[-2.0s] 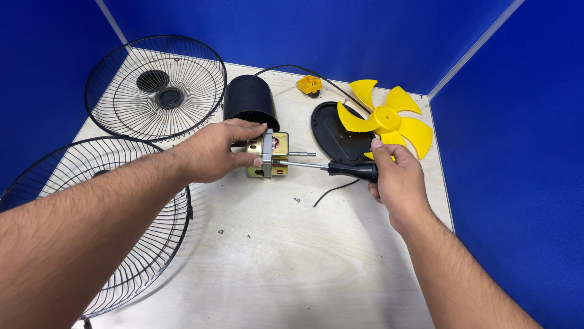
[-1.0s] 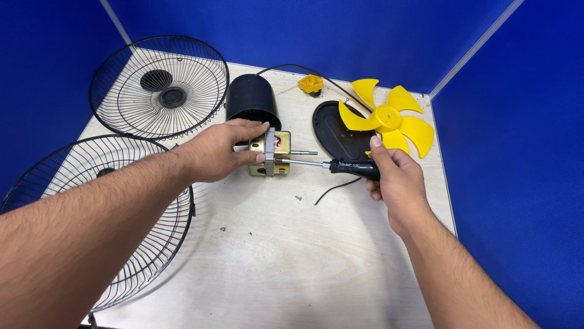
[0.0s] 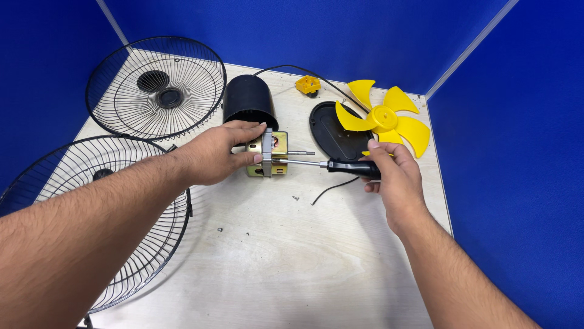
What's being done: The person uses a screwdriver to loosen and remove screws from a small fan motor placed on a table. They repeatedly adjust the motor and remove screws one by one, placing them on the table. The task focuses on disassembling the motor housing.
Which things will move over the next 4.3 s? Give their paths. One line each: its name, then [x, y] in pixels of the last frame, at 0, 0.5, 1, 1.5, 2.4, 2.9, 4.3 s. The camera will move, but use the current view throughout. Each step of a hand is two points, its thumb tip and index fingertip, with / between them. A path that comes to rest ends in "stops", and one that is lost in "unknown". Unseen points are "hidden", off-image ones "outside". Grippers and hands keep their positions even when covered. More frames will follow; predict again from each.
right hand: [373, 146]/[371, 153] [374, 147]/[371, 155] [370, 151]/[369, 150] [371, 152]/[376, 142] [374, 152]/[370, 153] [374, 152]/[372, 146] [370, 147]/[368, 156]

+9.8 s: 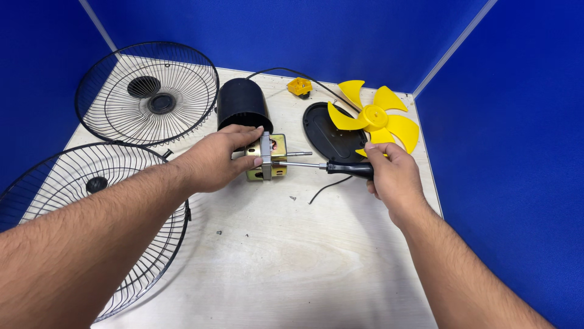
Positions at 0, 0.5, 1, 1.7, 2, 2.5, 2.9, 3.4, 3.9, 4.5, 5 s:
right hand: [367, 148]/[362, 156] [364, 151]/[362, 148] [366, 153]/[365, 145] [361, 150]/[369, 146] [360, 152]/[367, 146] [361, 152]/[367, 145] [365, 159]/[366, 153] [367, 153]/[364, 154] [365, 151]/[366, 147] [376, 142]/[367, 156] [367, 150]/[365, 155]

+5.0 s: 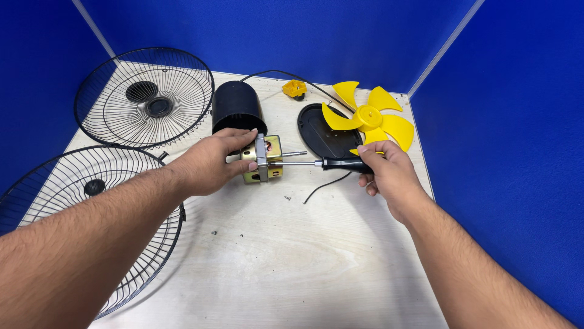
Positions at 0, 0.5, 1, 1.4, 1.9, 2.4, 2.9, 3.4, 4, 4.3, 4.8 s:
black-handled screwdriver: [328, 164] [326, 165] [327, 164] [327, 162] [327, 167] [327, 167] [327, 164] [329, 163] [330, 164] [332, 166] [341, 166]
left hand: [254, 164]/[255, 133] [254, 163]/[256, 132] [254, 163]/[256, 132] [255, 164]/[255, 133] [256, 165]/[256, 133] [256, 165]/[256, 133] [257, 165]/[257, 132] [257, 168]/[247, 161] stops
right hand: [361, 149]/[360, 154] [362, 146]/[362, 163] [365, 145]/[362, 151] [367, 148]/[360, 144] [364, 148]/[358, 157] [360, 153]/[359, 150] [370, 149]/[364, 148] [371, 149]/[366, 148] [373, 157]/[368, 144] [375, 158]/[371, 144] [386, 159]/[380, 145]

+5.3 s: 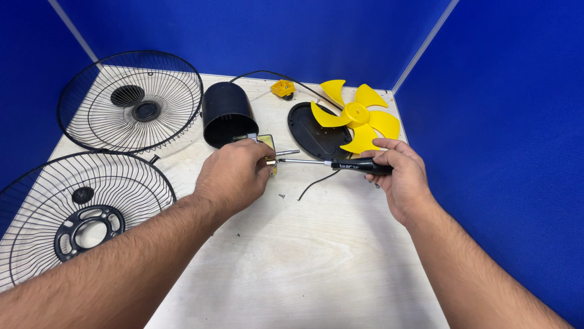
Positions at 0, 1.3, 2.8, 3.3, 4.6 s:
black-handled screwdriver: [337, 164] [342, 141] [292, 148] stops
long metal screw: [272, 162] [267, 150] [274, 149] [326, 163] [389, 176]
left hand: [269, 170]/[268, 161] [268, 154]/[267, 154] [276, 154]/[274, 151] [330, 169]/[325, 166] [366, 171]/[361, 166]
right hand: [381, 157]/[374, 142] [381, 147]/[370, 141] [319, 154]/[320, 148] [333, 166]/[327, 156] [393, 166]/[397, 170]

